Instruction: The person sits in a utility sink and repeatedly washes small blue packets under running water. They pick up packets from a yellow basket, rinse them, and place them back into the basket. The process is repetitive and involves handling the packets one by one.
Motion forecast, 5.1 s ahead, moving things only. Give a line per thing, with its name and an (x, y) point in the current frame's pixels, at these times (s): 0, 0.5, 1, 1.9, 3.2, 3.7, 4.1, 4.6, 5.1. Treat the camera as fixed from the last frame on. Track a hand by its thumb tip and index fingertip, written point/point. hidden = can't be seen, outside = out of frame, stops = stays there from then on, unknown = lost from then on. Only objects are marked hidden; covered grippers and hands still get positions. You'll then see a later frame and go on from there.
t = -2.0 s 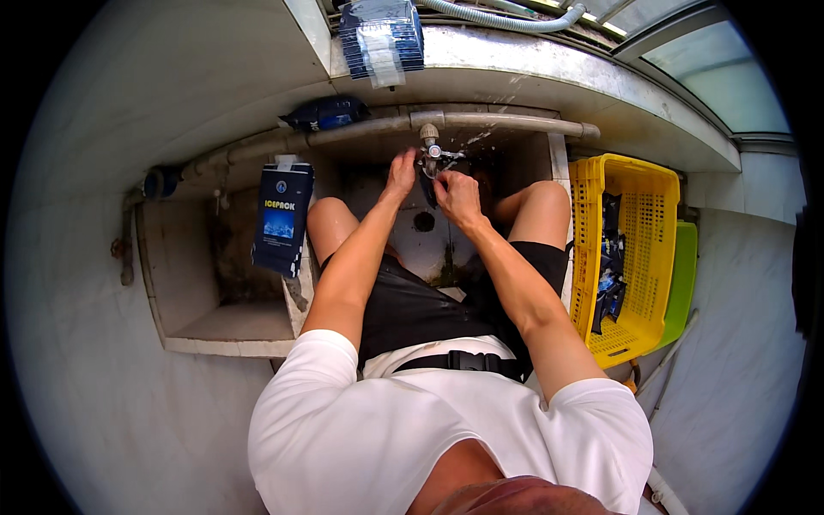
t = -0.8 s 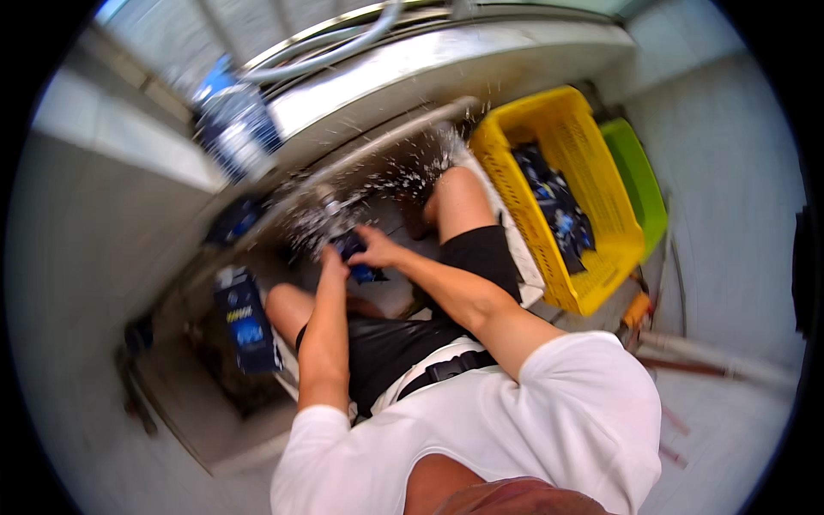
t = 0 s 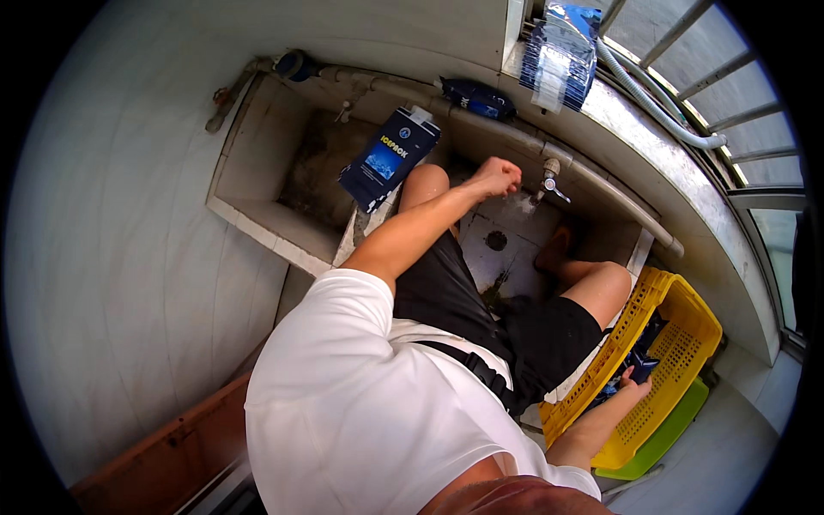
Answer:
dark blue ice pack pouch: (390, 154) (392, 155) (443, 162) (515, 227) (523, 213) (521, 215) (516, 220) (512, 217) (567, 256)
left hand: (514, 173)/(516, 175) (395, 118)/(388, 118) (462, 128)/(458, 124) (522, 224)/(520, 228) (528, 188)/(522, 196) (528, 173)/(528, 184) (527, 176)/(525, 194) (522, 172)/(520, 192) (512, 196)/(518, 197)
right hand: (656, 374)/(646, 368) (541, 205)/(536, 202) (522, 178)/(517, 170) (526, 230)/(527, 230) (527, 207)/(534, 205) (534, 208)/(536, 208) (535, 209)/(537, 209) (534, 206)/(535, 206) (569, 255)/(559, 247)

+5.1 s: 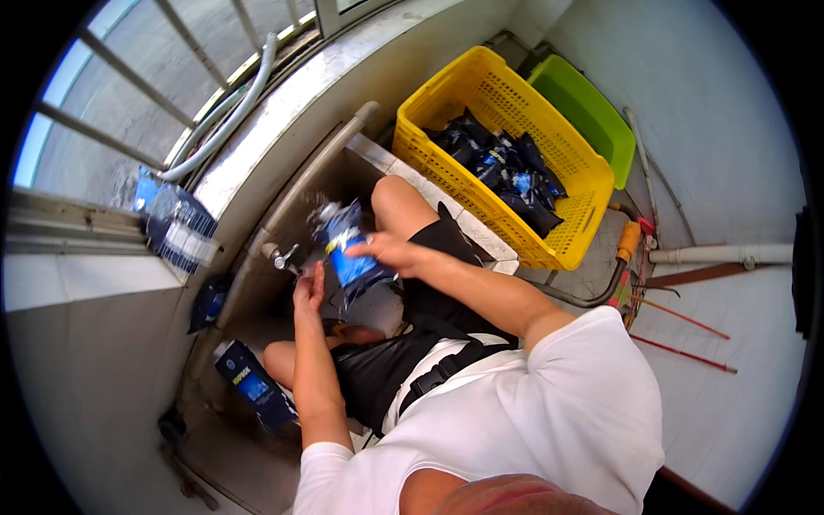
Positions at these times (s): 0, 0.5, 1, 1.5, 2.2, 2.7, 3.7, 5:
dark blue ice pack pouch: (350, 254) (503, 150) hidden hidden hidden hidden hidden hidden
dark blue ice pack pouch: (252, 382) (252, 382) (244, 377) (272, 316) (321, 289) (336, 282) (317, 273) (336, 284)
left hand: (309, 268)/(311, 261) (208, 345)/(203, 349) (209, 361)/(209, 363) (242, 298)/(236, 301) (312, 288)/(318, 288) (304, 270)/(309, 274) (280, 259)/(293, 252) (297, 292)/(312, 288)
right hand: (349, 251)/(345, 254) (506, 139)/(499, 158) (330, 208)/(325, 199) (279, 287)/(285, 286) (321, 287)/(325, 288) (315, 264)/(315, 266) (307, 271)/(311, 266) (328, 296)/(337, 269)

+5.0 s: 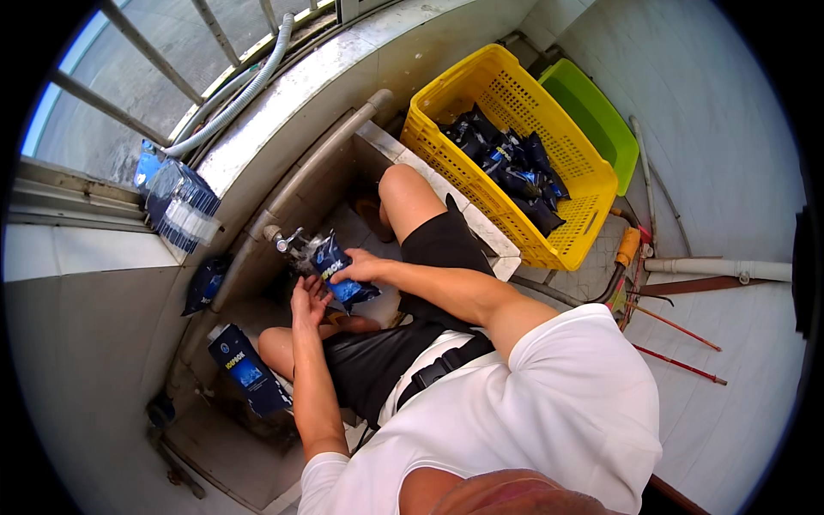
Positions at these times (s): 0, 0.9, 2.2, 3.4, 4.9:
dark blue ice pack pouch: (246, 370) (235, 362) (327, 269) (322, 258) (334, 271)
left hand: (300, 276)/(314, 273) (205, 347)/(201, 348) (319, 270)/(324, 269) (301, 248)/(309, 251) (295, 272)/(313, 263)
right hand: (332, 281)/(341, 255) (410, 143)/(407, 135) (325, 266)/(329, 263) (317, 252)/(321, 245) (324, 302)/(321, 270)

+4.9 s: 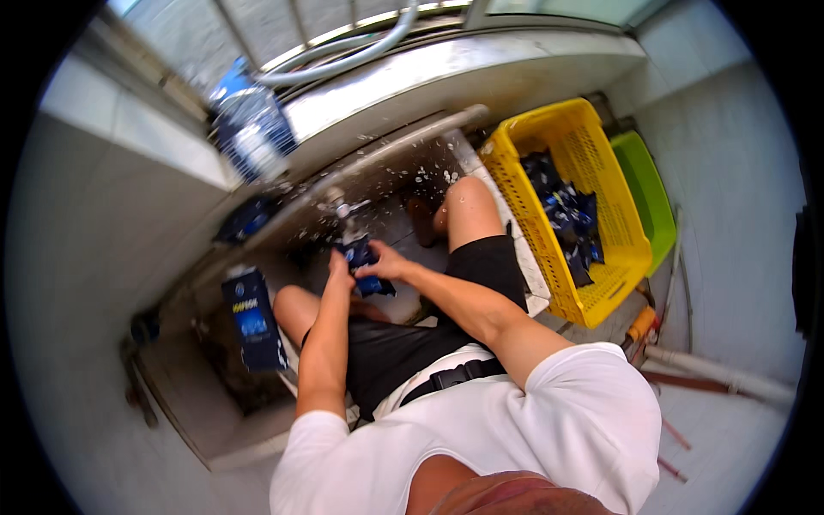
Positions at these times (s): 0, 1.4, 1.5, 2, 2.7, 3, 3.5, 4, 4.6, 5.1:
dark blue ice pack pouch: (252, 318) (252, 318) (252, 318) (252, 318) (252, 318) (252, 318) (252, 318) (253, 333) (292, 289) (353, 267)
left hand: (327, 259)/(346, 255) (320, 258)/(322, 256) (317, 264)/(320, 261) (316, 260)/(319, 257) (317, 260)/(320, 258) (320, 255)/(324, 254) (338, 247)/(337, 251) (231, 305)/(225, 313) (294, 250)/(292, 247) (350, 255)/(348, 254)
right hand: (350, 293)/(353, 263) (584, 460)/(507, 489) (566, 471)/(490, 496) (550, 434)/(497, 454) (514, 438)/(468, 461) (490, 440)/(446, 465) (351, 244)/(353, 246) (351, 245)/(352, 250) (324, 248)/(323, 246) (354, 256)/(359, 256)

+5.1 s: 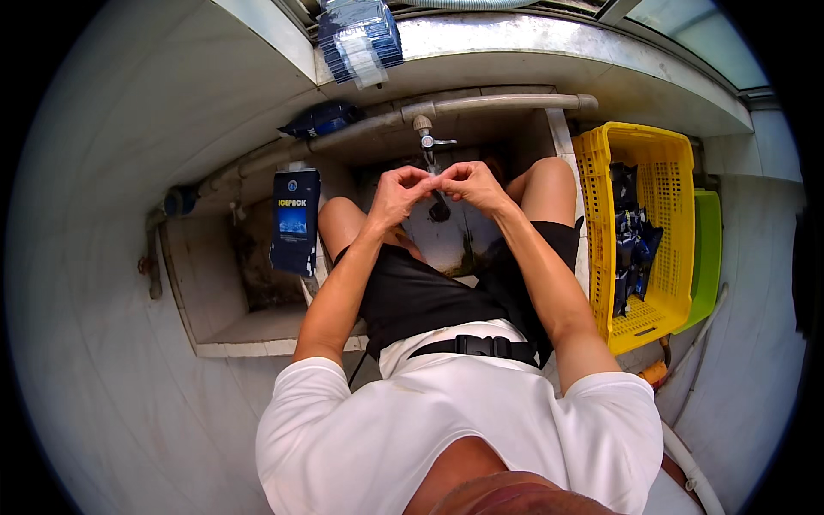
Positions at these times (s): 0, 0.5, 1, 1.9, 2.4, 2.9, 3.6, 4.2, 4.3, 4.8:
dark blue ice pack pouch: (436, 192) (436, 197) (441, 198) (433, 176) (433, 189) (425, 189) (617, 170) hidden hidden hidden
left hand: (433, 179)/(430, 178) (435, 185)/(437, 189) (427, 167)/(428, 174) (409, 142)/(419, 144) (418, 148)/(429, 161) (412, 148)/(424, 166) (416, 160)/(420, 159) (421, 162)/(425, 166) (406, 158)/(407, 159) (284, 180)/(274, 182)
right hand: (436, 182)/(440, 184) (440, 189)/(443, 187) (440, 171)/(439, 172) (437, 172)/(439, 168) (440, 169)/(443, 166) (436, 172)/(438, 169) (626, 164)/(609, 159) (469, 167)/(467, 173) (453, 171)/(450, 175) (433, 170)/(429, 169)

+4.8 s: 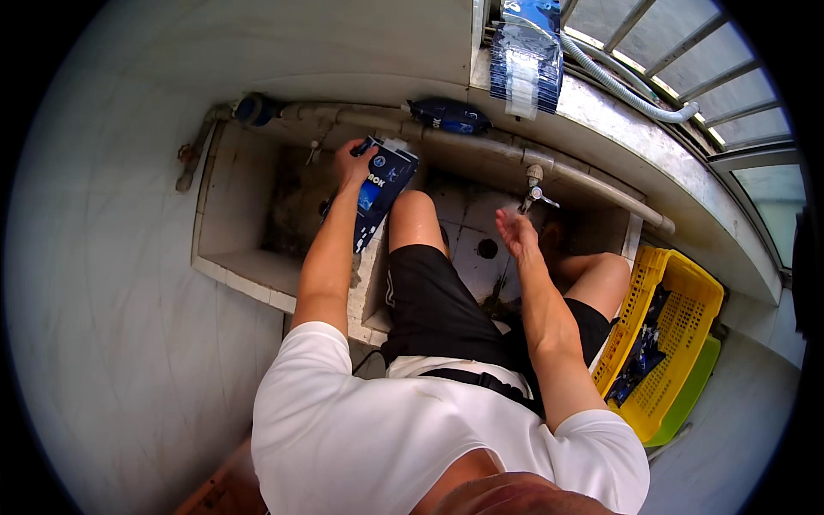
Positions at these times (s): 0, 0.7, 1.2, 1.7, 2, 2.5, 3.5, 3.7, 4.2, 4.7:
dark blue ice pack pouch: (379, 184) (499, 227) (518, 241) (514, 248) (515, 246) (525, 221) (512, 230) (511, 231) (502, 235) (664, 303)
left hand: (376, 147)/(364, 144) (520, 205)/(517, 198) (521, 233)/(519, 239) (511, 231)/(510, 237) (508, 220)/(506, 227) (517, 200)/(515, 206) (513, 186)/(510, 203) (510, 185)/(506, 203) (489, 189)/(496, 204) (415, 144)/(412, 136)
right hand: (511, 212)/(507, 209) (534, 231)/(531, 233) (522, 245)/(526, 248) (519, 240)/(518, 240) (520, 228)/(519, 229) (531, 212)/(529, 207) (526, 218)/(529, 217) (525, 218)/(528, 217) (508, 222)/(532, 211) (673, 300)/(665, 289)

